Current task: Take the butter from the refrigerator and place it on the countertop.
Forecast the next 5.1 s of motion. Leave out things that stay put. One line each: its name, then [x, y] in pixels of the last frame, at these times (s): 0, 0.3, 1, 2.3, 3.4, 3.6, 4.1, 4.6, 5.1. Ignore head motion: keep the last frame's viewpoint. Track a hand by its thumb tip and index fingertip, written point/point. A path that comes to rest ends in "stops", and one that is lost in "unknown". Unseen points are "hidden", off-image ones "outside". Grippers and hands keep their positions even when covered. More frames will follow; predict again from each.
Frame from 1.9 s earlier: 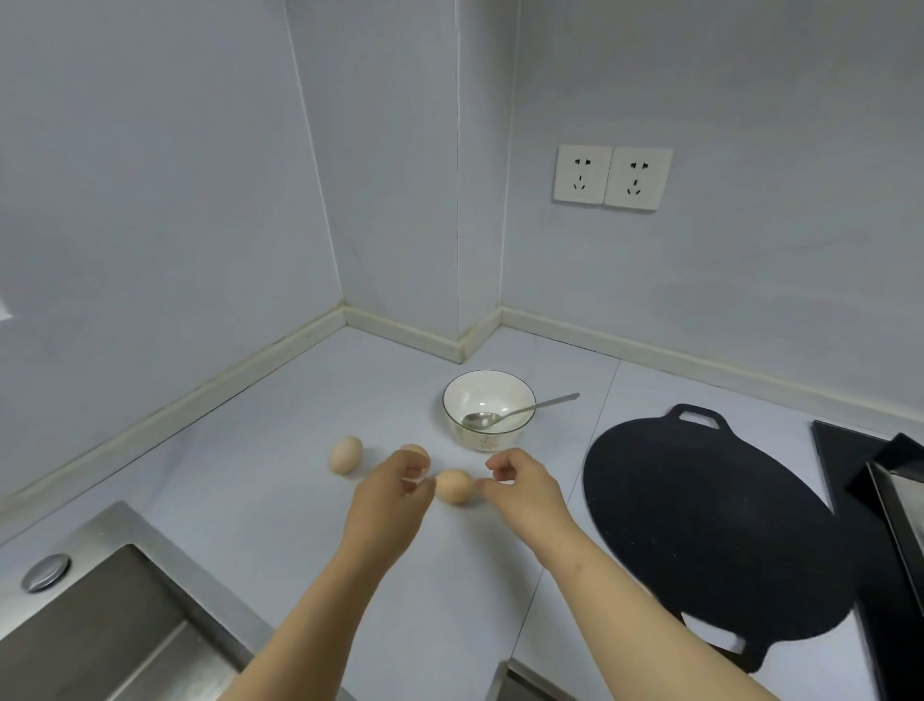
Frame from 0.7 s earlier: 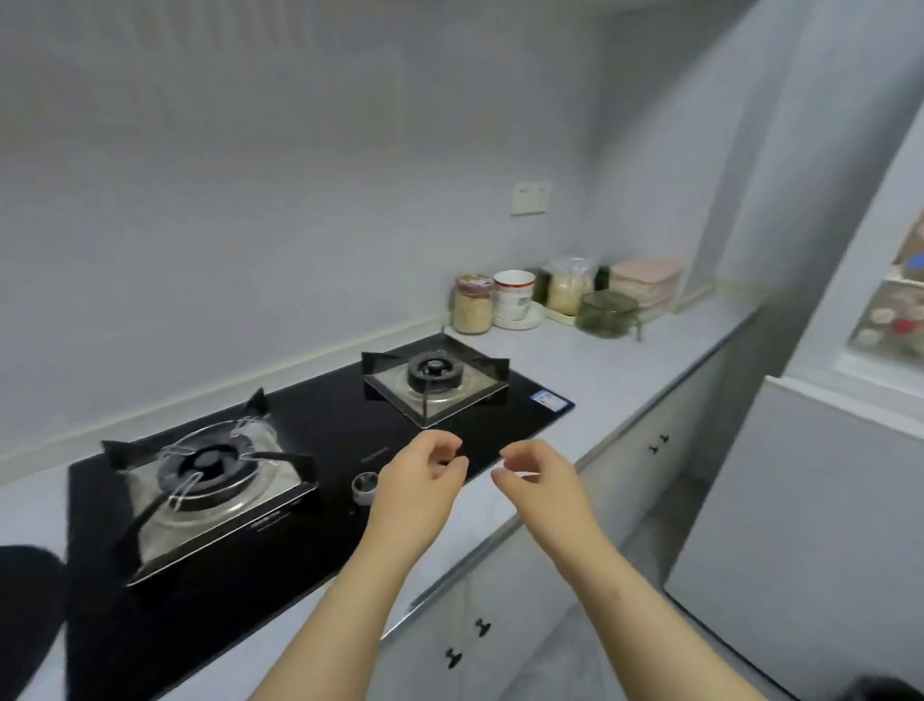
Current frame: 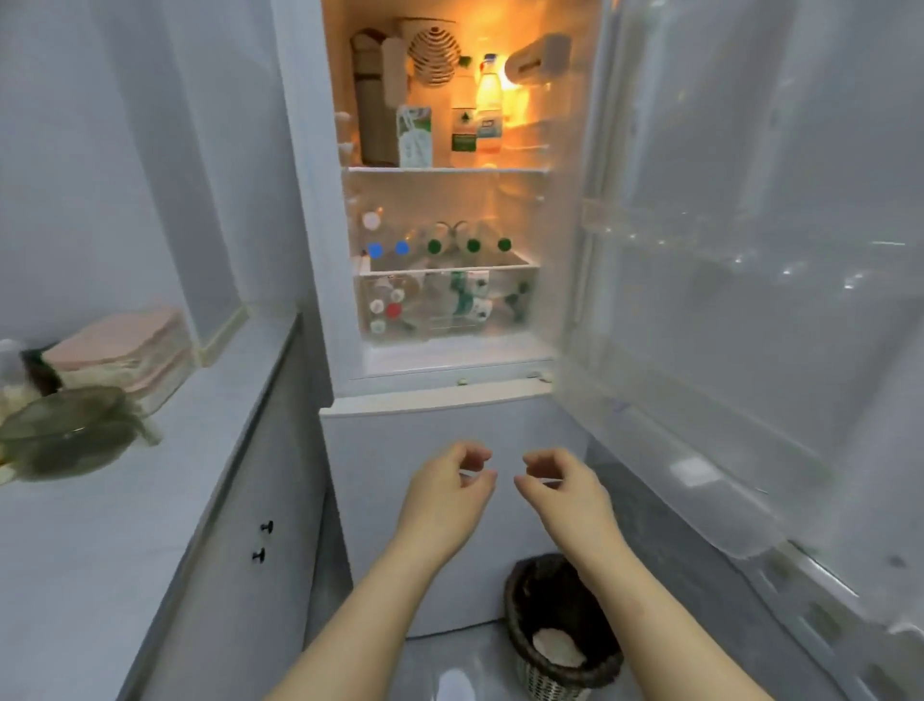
white refrigerator door: [751, 289] [751, 289] [751, 289] [751, 289] [784, 313] [740, 278] [604, 197] [456, 151] [400, 165]
small butter pack with blue and gold lid: hidden [616, 388] [624, 403] [681, 388] [558, 447] [492, 427] [333, 371] [186, 302] [203, 271]
small butter pack with blue and gold lid: [694, 471] [692, 467] [689, 462] [696, 399] [587, 457] [526, 437] [373, 378] [208, 302] [221, 271]
left hand: [491, 460]/[492, 446] [589, 414]/[596, 407] [620, 396]/[631, 382] [697, 394]/[700, 390] [568, 434]/[566, 421] [504, 413]/[500, 396] [350, 352]/[344, 334] [199, 287]/[189, 278] [216, 260]/[211, 257]
right hand: [516, 470]/[518, 454] [631, 422]/[631, 408] [697, 463]/[672, 448] [681, 394]/[706, 374] [623, 473]/[602, 459] [568, 447]/[552, 448] [540, 411]/[515, 399] [333, 336]/[306, 312] [290, 269]/[280, 262]

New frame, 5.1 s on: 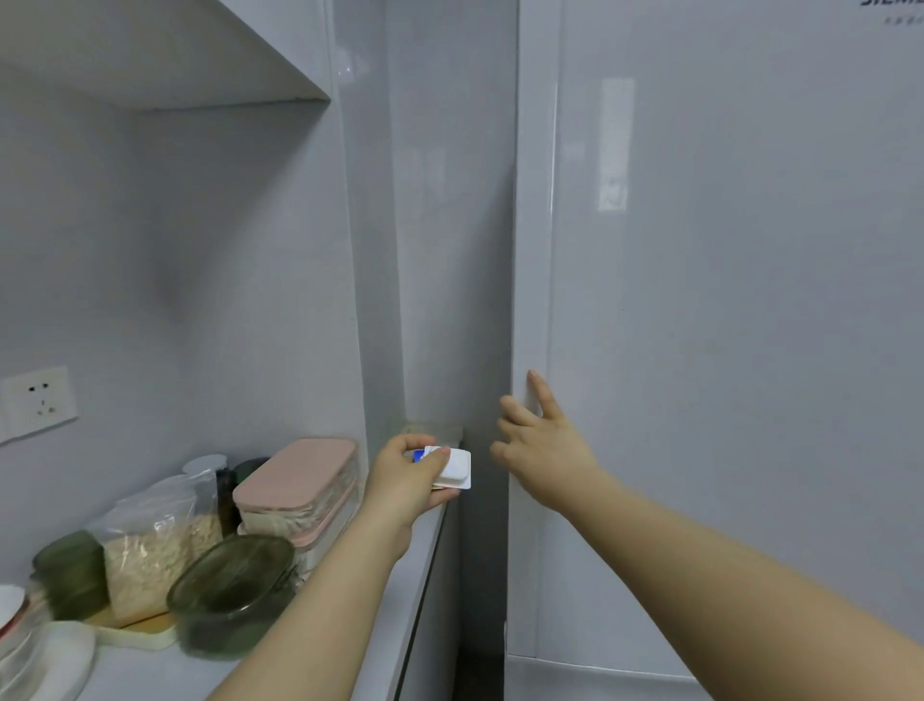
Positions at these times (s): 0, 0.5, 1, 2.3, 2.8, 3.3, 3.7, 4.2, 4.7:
white refrigerator door: [722, 340] [694, 339] [661, 362] hidden hidden hidden hidden hidden hidden
small butter pack with blue and gold lid: [427, 461] [446, 442] [425, 485] hidden hidden hidden hidden hidden hidden
small butter pack with blue and gold lid: [450, 467] [464, 448] [447, 490] hidden hidden hidden hidden hidden hidden
left hand: [444, 447]/[436, 439] [460, 430]/[453, 422] [440, 480]/[439, 473] unknown
right hand: [523, 457]/[508, 442] [520, 443]/[505, 434] [435, 499]/[430, 468] unknown

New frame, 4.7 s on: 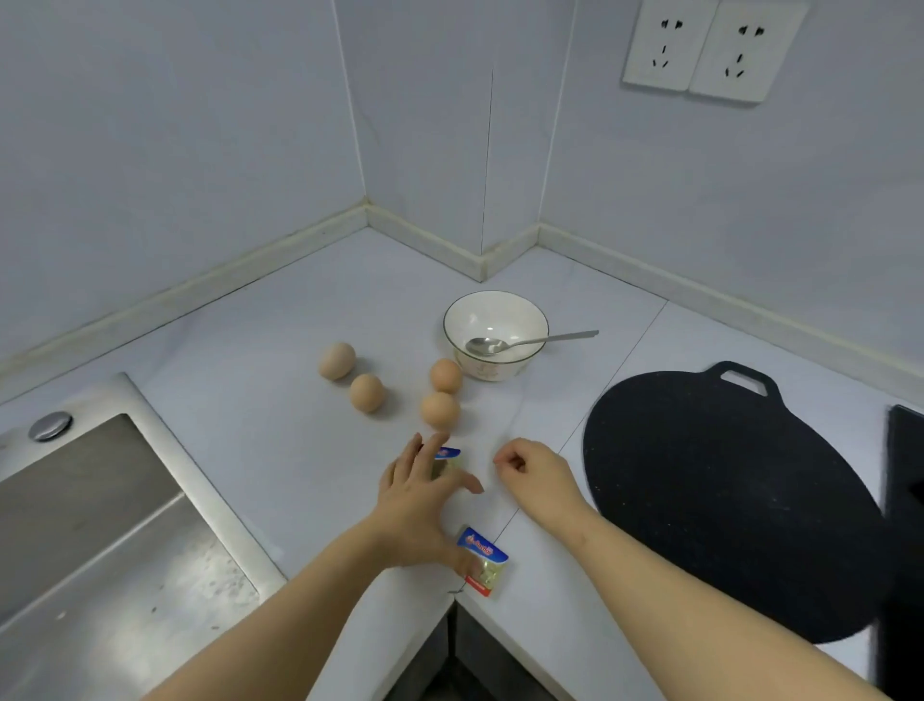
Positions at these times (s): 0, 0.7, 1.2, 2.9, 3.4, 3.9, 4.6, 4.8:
small butter pack with blue and gold lid: [446, 461] hidden hidden hidden hidden hidden [455, 444] [455, 444]
round black griddle pan: [733, 499] [733, 499] [733, 499] [702, 426] [690, 398] [696, 393] [637, 352] [632, 350]
left hand: [480, 556]/[480, 479] [491, 410]/[476, 375] [633, 406]/[642, 397] [613, 390]/[584, 380] [589, 401]/[592, 409] [594, 384]/[593, 396] [546, 369]/[516, 301] [547, 362]/[507, 299]
right hand: [503, 456]/[492, 456] [541, 431]/[526, 427] [666, 431]/[651, 427] [762, 458]/[757, 449] [744, 441]/[759, 426] [752, 458]/[782, 446] [656, 423]/[676, 399] [656, 420]/[675, 395]

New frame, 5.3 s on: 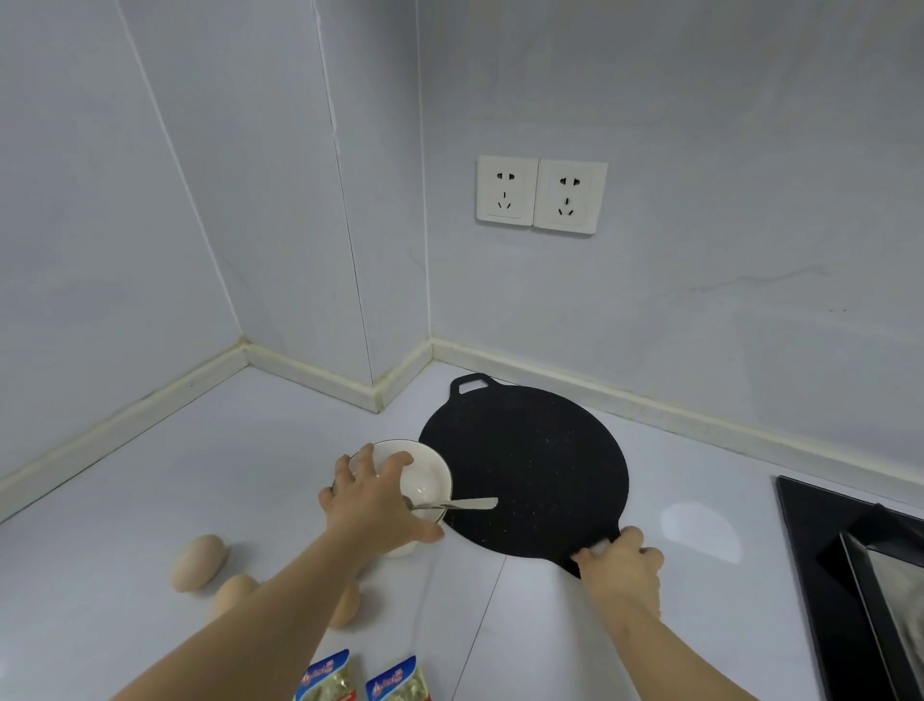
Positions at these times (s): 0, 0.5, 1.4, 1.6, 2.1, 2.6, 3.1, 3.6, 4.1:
round black griddle pan: [524, 471] [509, 468] [476, 455] [477, 457] [482, 462] [481, 457] [481, 450] stops
white bowl with dark rim: [400, 489] [417, 512] [432, 529] [452, 534] [513, 560] [629, 504] [649, 443] [642, 421] [640, 424]
metal spoon: [443, 504] [460, 541] [474, 561] [494, 573] [549, 605] [654, 539] [654, 465] [646, 443] [643, 446]
left hand: [439, 525]/[407, 450] [453, 560]/[427, 473] [473, 580]/[444, 485] [490, 587]/[460, 487] [504, 553]/[489, 493] [536, 463]/[526, 445] [564, 467]/[551, 437] [566, 484]/[546, 442] [501, 510]/[471, 466]
right hand: [586, 551]/[613, 544] [582, 555]/[578, 545] [543, 521]/[551, 504] [517, 511]/[502, 515] [567, 574]/[540, 551] [678, 534]/[661, 520] [679, 472]/[678, 461] [675, 451]/[663, 450] [553, 521]/[566, 518]

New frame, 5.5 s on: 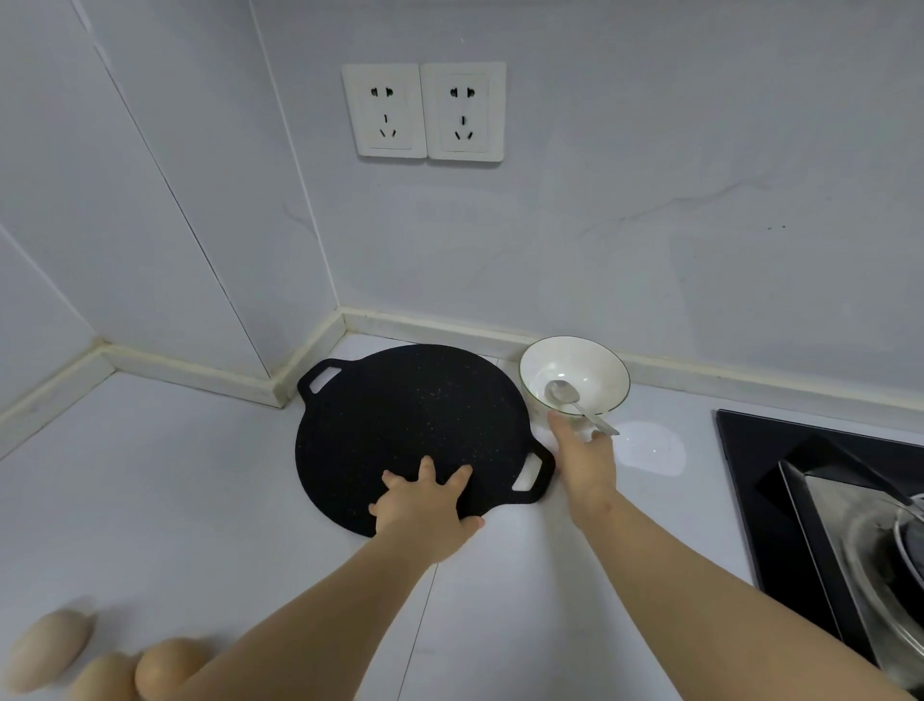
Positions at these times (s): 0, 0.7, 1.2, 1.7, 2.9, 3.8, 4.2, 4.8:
white bowl with dark rim: [573, 383] [622, 392] [636, 390] [627, 387] stops
metal spoon: [579, 406] [647, 419] [666, 417] [658, 415] stops
brown egg: [104, 681] [104, 681] [104, 681] [104, 681] [123, 673] [529, 487] [596, 474] [600, 476]
brown egg: [172, 668] [172, 668] [172, 668] [172, 668] [179, 650] [598, 498] [657, 486] [651, 486]
left hand: [480, 514]/[463, 458] [499, 495]/[471, 445] [503, 493]/[472, 442] [433, 515]/[426, 467] [116, 693]/[124, 618] [533, 480]/[551, 464] [608, 488]/[594, 443] [614, 484]/[604, 442]
right hand: [545, 405]/[572, 426] [642, 425]/[661, 407] [645, 409]/[661, 420] [481, 495]/[478, 505] [146, 674]/[148, 636] [587, 514]/[602, 497] [656, 493]/[663, 472] [649, 489]/[667, 464]

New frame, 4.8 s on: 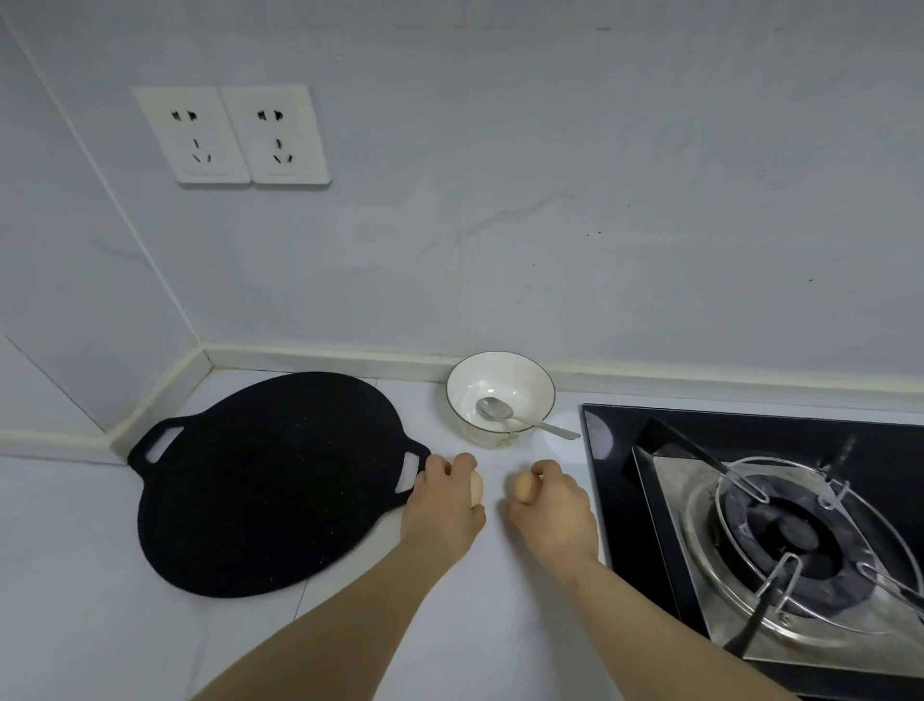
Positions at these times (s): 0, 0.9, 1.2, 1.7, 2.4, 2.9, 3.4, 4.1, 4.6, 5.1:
pale egg: outside outside outside outside outside [220, 565] [441, 545] [459, 537] stops
brown egg: [469, 487] [450, 474] stops
brown egg: outside outside outside outside outside [283, 629] [526, 570] [534, 549] [531, 541] [529, 539]
left hand: [480, 494]/[472, 453] [438, 515]/[420, 451] [296, 552]/[286, 511] outside outside [216, 580]/[206, 523] [456, 558]/[440, 510] [476, 543]/[461, 497] [480, 534]/[466, 483] [471, 552]/[457, 486]
right hand: [511, 494]/[531, 465] [487, 505]/[524, 444] [349, 561]/[360, 500] outside outside [267, 649]/[283, 588] [508, 584]/[515, 529] [508, 569]/[522, 515] [512, 556]/[521, 503] [504, 552]/[524, 502]

